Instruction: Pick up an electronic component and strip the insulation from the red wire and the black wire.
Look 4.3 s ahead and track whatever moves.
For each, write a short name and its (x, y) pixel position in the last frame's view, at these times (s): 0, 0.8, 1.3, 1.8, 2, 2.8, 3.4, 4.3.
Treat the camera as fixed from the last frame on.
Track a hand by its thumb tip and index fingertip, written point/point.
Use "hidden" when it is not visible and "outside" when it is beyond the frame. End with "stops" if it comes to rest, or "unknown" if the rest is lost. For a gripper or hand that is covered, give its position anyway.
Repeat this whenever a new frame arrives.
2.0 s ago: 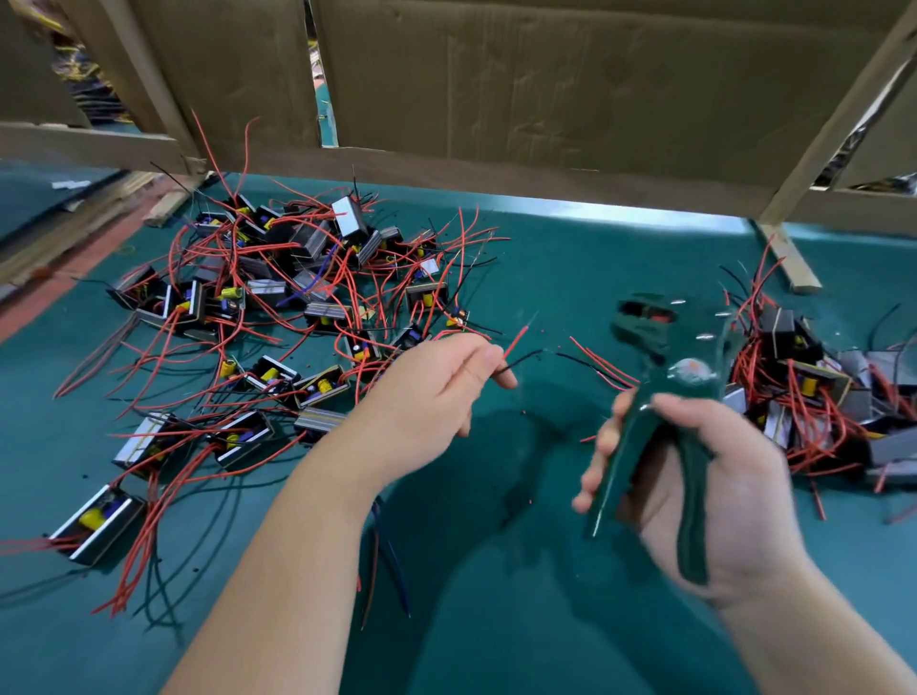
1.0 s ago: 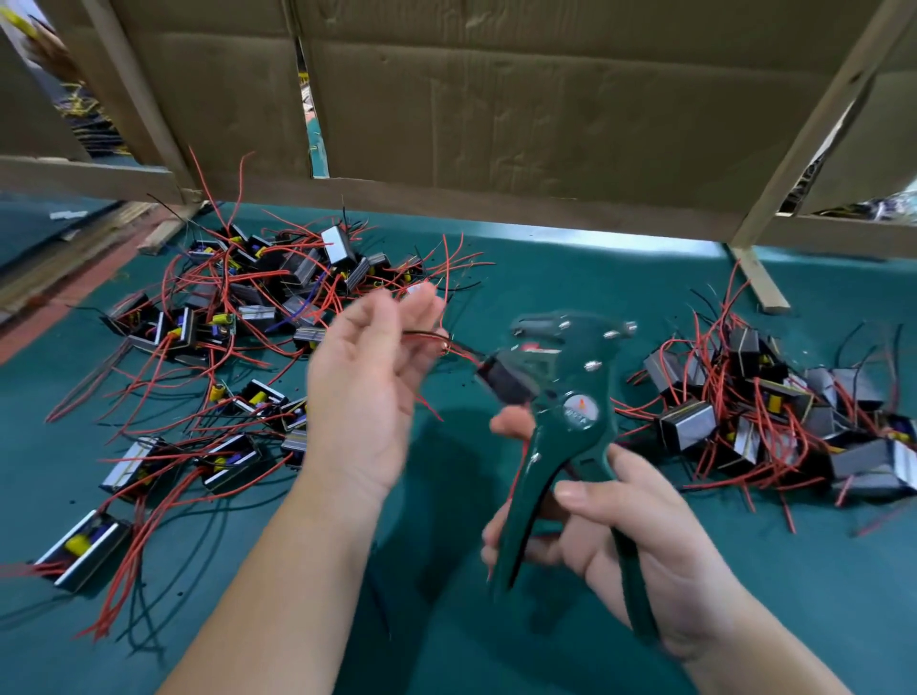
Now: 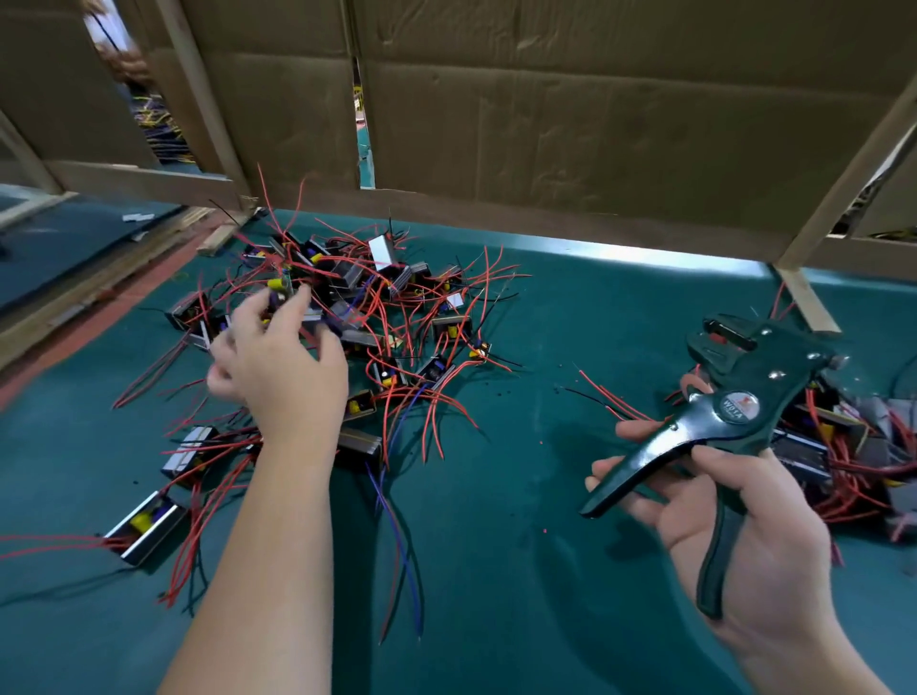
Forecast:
green wire stripper: (728, 421) (703, 418) (705, 426) (691, 426) (692, 424) (676, 426) stops
small bare circuit board with wires: (278, 289) (406, 262) (554, 342) stops
metal-cased component with red and black wires: hidden hidden (304, 339) (308, 353) (352, 281) (403, 297) (421, 296) (479, 336)
metal-cased component with red and black wires: (219, 333) (219, 333) (219, 333) (219, 333) (219, 333) (219, 333) (219, 333) (200, 333)
left hand: (318, 325)/(306, 289) (416, 289)/(402, 273) (344, 357)/(299, 323) (330, 341)/(288, 312) (380, 303)/(307, 235) (394, 299)/(395, 317) (428, 302)/(435, 306) (264, 369)/(236, 335)
right hand: (692, 461)/(669, 386) (683, 476)/(637, 385) (678, 481)/(629, 390) (688, 501)/(617, 390) (691, 501)/(615, 386) (674, 495)/(601, 388) (671, 490)/(604, 391) (697, 497)/(609, 386)

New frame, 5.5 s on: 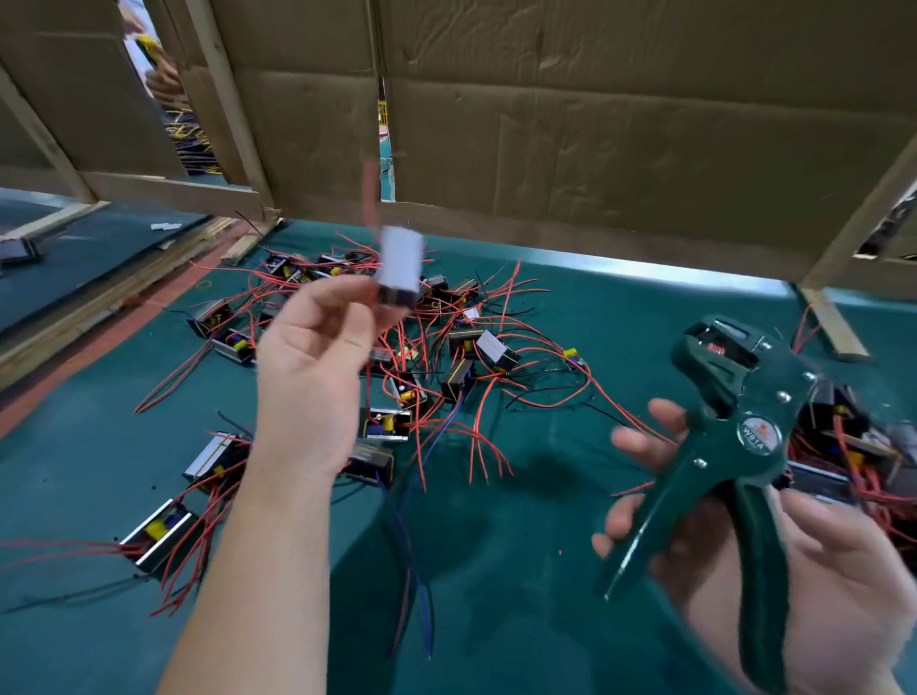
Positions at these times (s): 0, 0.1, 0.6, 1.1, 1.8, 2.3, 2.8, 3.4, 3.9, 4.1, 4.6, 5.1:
green wire stripper: hidden hidden (741, 439) (691, 451) (791, 416) (837, 422) (733, 430) (859, 419) (656, 456) (648, 459) (660, 466) (664, 484)
metal-cased component with red and black wires: (400, 265) (520, 347) (599, 432) (576, 503) (509, 464) (523, 456) (541, 484) (541, 520) (529, 488) (525, 467) (506, 494) hidden
left hand: (368, 306)/(382, 286) (458, 346)/(479, 332) (526, 421)/(569, 350) (610, 441)/(622, 427) (524, 400)/(519, 425) (528, 383)/(571, 406) (559, 381)/(618, 391) (597, 446)/(651, 463) (574, 402)/(570, 424) (573, 392)/(570, 406) (574, 404)/(562, 423) (552, 406)/(560, 418)

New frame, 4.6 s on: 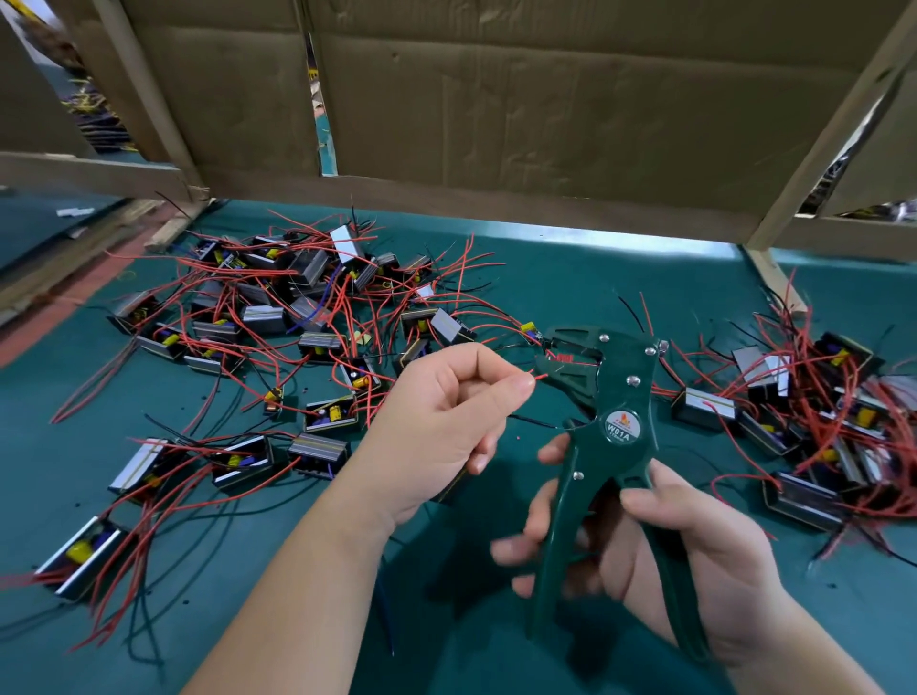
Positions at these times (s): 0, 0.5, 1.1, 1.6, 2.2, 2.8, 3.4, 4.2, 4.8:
green wire stripper: (615, 438) (619, 456) (605, 471) (601, 455) (678, 420) (598, 455) (603, 456) (600, 465) (600, 452)
metal-cased component with red and black wires: (451, 484) hidden hidden hidden (422, 449) (434, 445) (442, 450) stops
left hand: (528, 380)/(517, 401) (505, 383)/(513, 396) (510, 394)/(489, 419) (498, 411)/(494, 427) (480, 386)/(483, 395) (499, 370)/(505, 374) (510, 375)/(516, 384) (504, 379)/(513, 390) (479, 365)/(495, 413)
right hand: (615, 507)/(536, 460) (613, 514)/(549, 499) (598, 530)/(546, 520) (561, 490)/(553, 516) (684, 449)/(627, 459) (604, 511)/(529, 493) (584, 513)/(534, 500) (589, 528)/(534, 511) (549, 481)/(555, 513)

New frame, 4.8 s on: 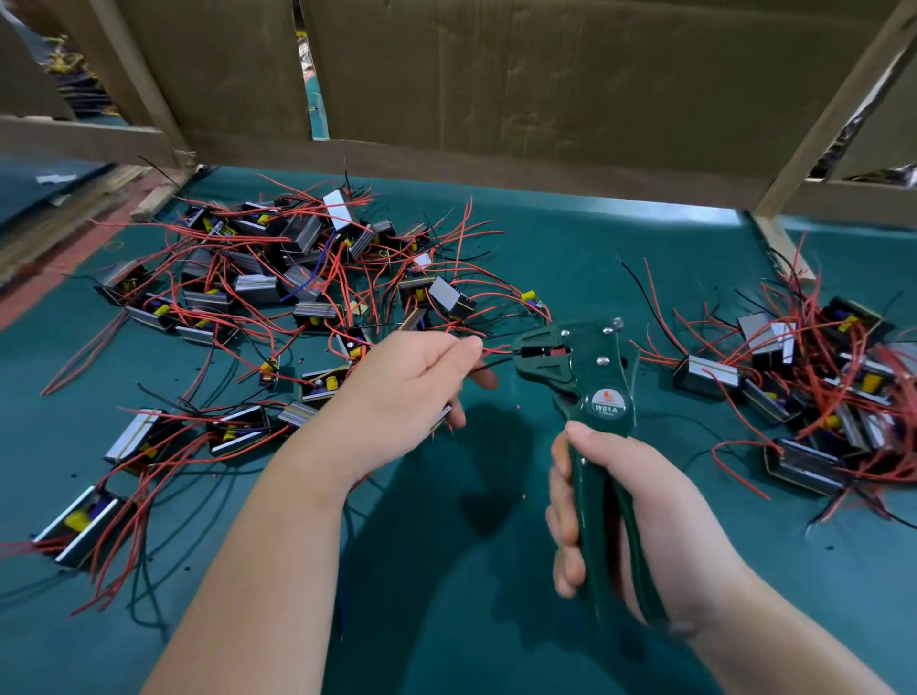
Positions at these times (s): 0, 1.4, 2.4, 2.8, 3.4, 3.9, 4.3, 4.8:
green wire stripper: (602, 417) (604, 408) (728, 370) (769, 357) (745, 360) (743, 362) stops
metal-cased component with red and black wires: (441, 417) (533, 465) hidden hidden hidden hidden hidden hidden
metal-cased component with red and black wires: (138, 440) (138, 440) (138, 440) (129, 436) (183, 379) (222, 337) (227, 353) (227, 353)
metal-cased component with red and black wires: (238, 431) (238, 431) hidden hidden (286, 419) (327, 423) (326, 424) (364, 356)
metal-cased component with blue and brown wires: (297, 417) (297, 417) (297, 417) (297, 417) (334, 449) (322, 428) stops
left hand: (478, 332)/(494, 382) (412, 290)/(428, 301) (295, 336)/(282, 319) (260, 312)/(248, 270) (274, 280)/(204, 239) (281, 327)/(250, 386) (375, 481)/(327, 393) (400, 396)/(356, 350)
right hand: (549, 446)/(555, 478) (623, 493)/(528, 457) unknown

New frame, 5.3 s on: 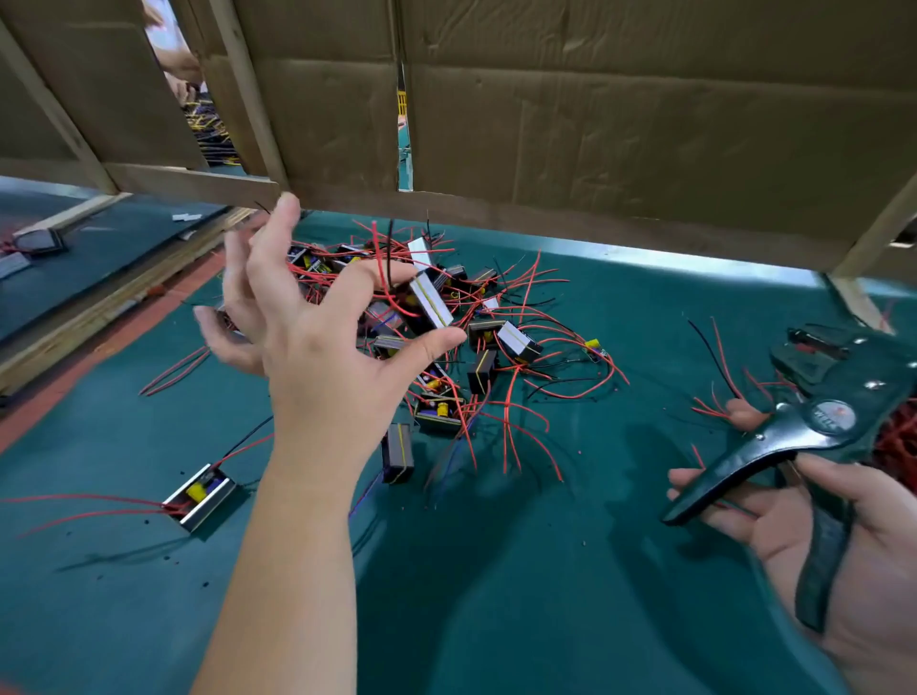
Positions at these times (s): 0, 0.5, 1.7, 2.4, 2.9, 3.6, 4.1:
green wire stripper: (821, 428) (781, 437) (749, 445) (727, 449) (705, 460) (692, 480) (686, 481)
metal-cased component with red and black wires: (426, 305) (592, 450) (544, 494) (561, 495) (558, 444) hidden hidden
left hand: (463, 323)/(407, 279) (614, 423)/(602, 400) (554, 393)/(566, 407) (603, 417)/(608, 431) (596, 388)/(600, 401) (578, 385)/(581, 395) (578, 390)/(579, 397)
right hand: (765, 447)/(732, 404) (768, 448)/(662, 425) (754, 517)/(644, 450) (728, 520)/(626, 447) (718, 519)/(610, 490) (676, 542)/(614, 519) (665, 533)/(615, 526)

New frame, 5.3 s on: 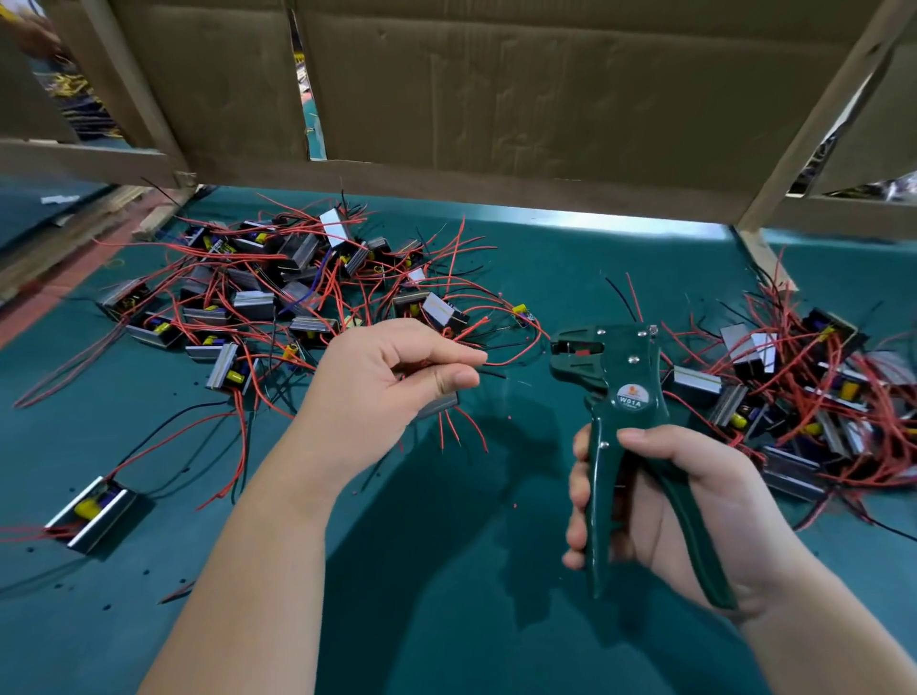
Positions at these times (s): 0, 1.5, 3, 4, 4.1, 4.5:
green wire stripper: (626, 410) (633, 398) (840, 350) (735, 372) stops
metal-cased component with red and black wires: (437, 404) (468, 406) hidden hidden hidden hidden
metal-cased component with red and black wires: hidden hidden hidden (317, 324) (322, 329) (276, 244)
left hand: (479, 370)/(489, 354) (481, 344)/(509, 335) (296, 308)/(260, 261) (318, 330)/(291, 327) (316, 331)/(300, 338) (247, 257)/(262, 275)
right hand: (639, 466)/(569, 459) (625, 438)/(549, 417) (773, 384)/(767, 350) (693, 422)/(665, 383) (696, 422)/(669, 383) (702, 420)/(681, 361)

